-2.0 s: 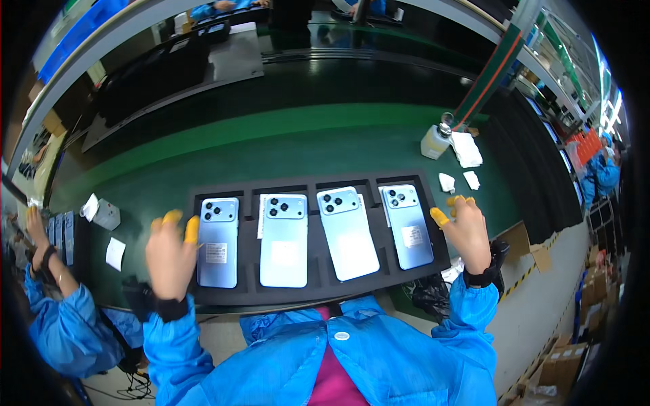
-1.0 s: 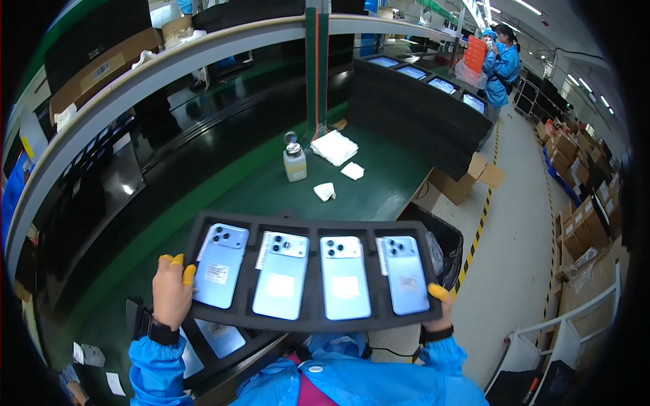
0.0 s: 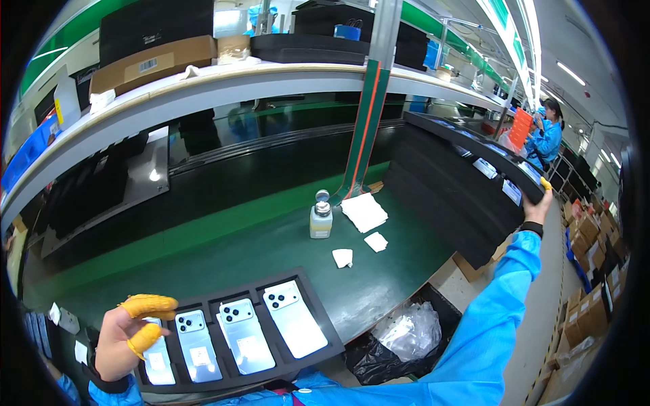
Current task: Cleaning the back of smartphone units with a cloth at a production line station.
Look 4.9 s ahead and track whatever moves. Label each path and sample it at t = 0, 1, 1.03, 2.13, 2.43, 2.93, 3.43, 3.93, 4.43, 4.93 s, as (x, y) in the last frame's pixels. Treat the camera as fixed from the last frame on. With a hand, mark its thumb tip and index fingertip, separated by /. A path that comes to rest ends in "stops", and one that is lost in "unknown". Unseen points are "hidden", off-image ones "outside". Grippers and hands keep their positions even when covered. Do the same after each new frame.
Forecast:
light blue smartphone: (156, 355) (156, 355) (156, 355) (156, 355) (156, 355) (156, 355) (156, 355) (157, 352) (137, 355) (135, 354)
light blue smartphone: (246, 336) (246, 336) (246, 336) (246, 336) (246, 336) (246, 336) (246, 336) (261, 332) (247, 333) (240, 336)
left hand: (164, 334)/(170, 308) (145, 352)/(122, 345) (147, 349)/(123, 343) (155, 349)/(132, 347) (147, 340)/(124, 328) outside outside (147, 354)/(136, 345) (131, 362)/(119, 352) (124, 365)/(115, 356)
right hand: (535, 182)/(534, 178) (534, 191)/(541, 197) (532, 194)/(538, 201) (534, 193)/(537, 198) (532, 189)/(535, 197) (483, 260)/(486, 261) (486, 258)/(493, 246) (337, 299)/(347, 289) (341, 297)/(348, 285) (326, 303)/(332, 288)

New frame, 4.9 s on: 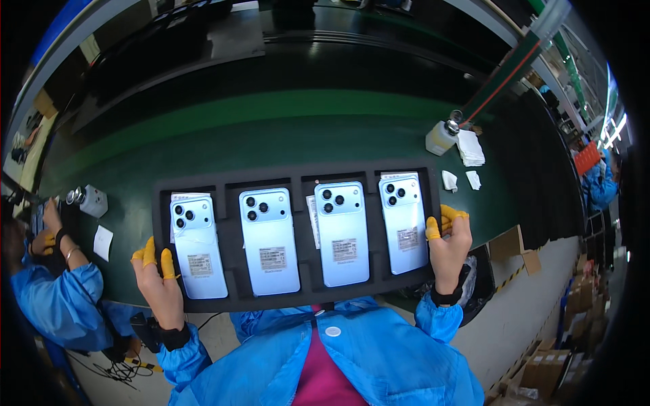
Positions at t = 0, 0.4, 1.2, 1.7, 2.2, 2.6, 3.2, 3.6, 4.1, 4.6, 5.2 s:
light blue smartphone: (199, 248) (200, 243) (210, 242) (200, 206) stops
light blue smartphone: (269, 242) (271, 238) (274, 237) (274, 237) (274, 232) (272, 205) (265, 203) stops
light blue smartphone: (342, 234) (342, 233) (337, 231) (335, 230) (331, 198) (327, 191) stops
light blue smartphone: (404, 225) (404, 224) (390, 206) (391, 192) stops
clear protective films: hidden hidden hidden hidden hidden hidden (386, 195) (361, 167) (325, 188) (326, 192) (286, 180)
left hand: (163, 256)/(152, 245) (167, 253)/(157, 249) (228, 236)/(207, 207) (249, 202)/(219, 170) (290, 237)/(262, 192) (280, 193)/(249, 157) (368, 282)/(379, 247) (372, 302)/(385, 270) (312, 305)/(322, 285) (324, 294)/(335, 268) (320, 304)/(331, 278)
right hand: (430, 222)/(441, 209) (428, 222)/(440, 209) (379, 195)/(397, 162) (319, 227)/(341, 191) (314, 195)/(332, 162) (402, 198)/(410, 187) (393, 226)/(396, 217) (336, 227)/(333, 214) (327, 248)/(325, 232) (338, 228)/(339, 219) (276, 239)/(276, 221)

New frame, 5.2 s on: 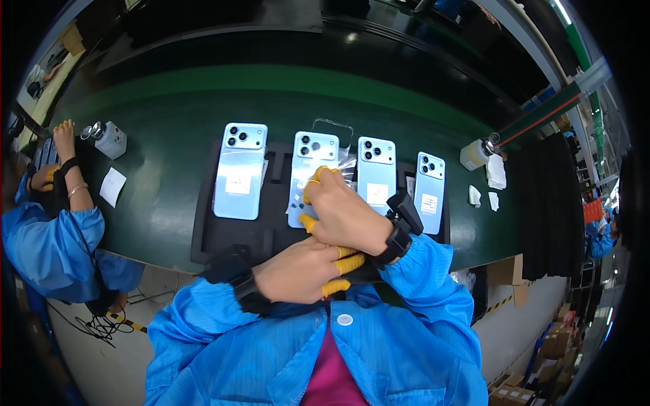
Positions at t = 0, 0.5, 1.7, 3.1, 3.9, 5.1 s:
clear protective films: (333, 157) hidden (338, 168) hidden (282, 168) (282, 168)
left hand: (342, 288)/(358, 263) (423, 343)/(456, 318) (283, 251)/(292, 225) (54, 206)/(127, 103) (186, 233)/(184, 209) unknown
right hand: (311, 215)/(314, 197) (319, 222)/(314, 205) (311, 208)/(312, 198) (260, 234)/(255, 213) (230, 215)/(228, 195) (234, 214)/(229, 195)

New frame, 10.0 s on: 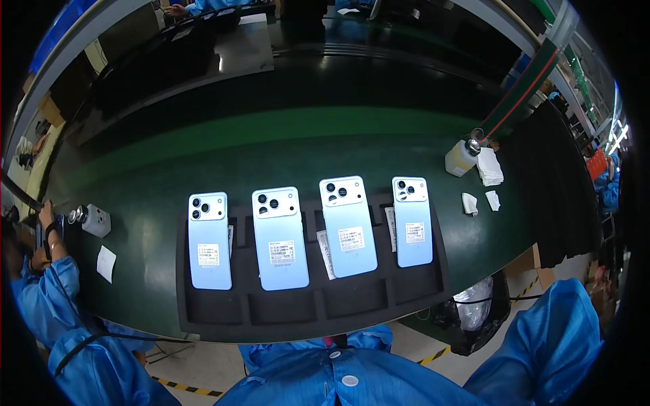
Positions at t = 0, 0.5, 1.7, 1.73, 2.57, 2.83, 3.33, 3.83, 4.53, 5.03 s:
black foam tray: (316, 270) (316, 270) (316, 263) (316, 263) (314, 267) (317, 265) (314, 266) (322, 262) (329, 261) (323, 258)
light blue smartphone: (209, 241) (209, 241) (213, 231) (213, 232) (215, 227) (215, 226) (206, 232) (206, 237) (212, 237) (212, 233)

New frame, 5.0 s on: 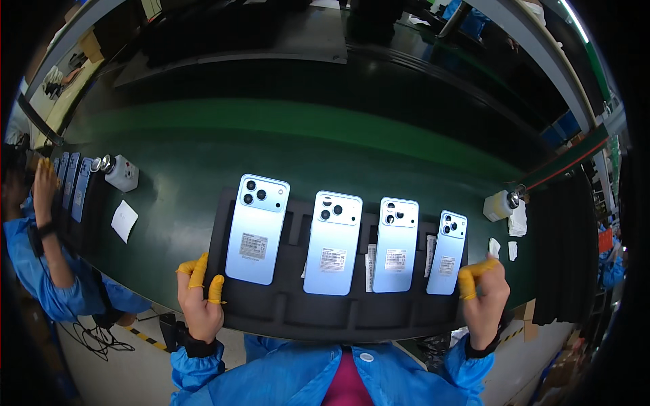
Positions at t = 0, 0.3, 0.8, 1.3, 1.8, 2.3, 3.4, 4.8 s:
black foam tray: (361, 274) (359, 272) (358, 273) (355, 278) (353, 277) (331, 274) (347, 277) (347, 277)
light blue smartphone: (257, 229) (257, 233) (259, 233) (251, 232) (253, 233) (239, 226) (261, 227) (261, 227)
light blue smartphone: (333, 243) (329, 245) (330, 245) (326, 245) (327, 246) (305, 239) (325, 240) (325, 240)
light blue smartphone: (395, 245) (396, 241) (397, 241) (392, 242) (391, 246) (371, 242) (384, 241) (384, 241)
small white cleaning cloth: (494, 248) (494, 248) (494, 248) (494, 248) (494, 248) (494, 248) (463, 272) (438, 225)
left hand: (219, 279)/(208, 260) (217, 285)/(207, 265) (221, 283)/(209, 265) (216, 280)/(203, 262) (217, 282)/(205, 262) (201, 269)/(194, 255) (302, 290)/(304, 261) (402, 312)/(418, 285)
right hand: (455, 275)/(466, 272) (336, 280)/(343, 279) (326, 279)/(337, 276) (324, 295)/(347, 287) (374, 279)/(390, 275) (495, 275)/(500, 268) (483, 276)/(471, 255) (444, 248)/(439, 233)

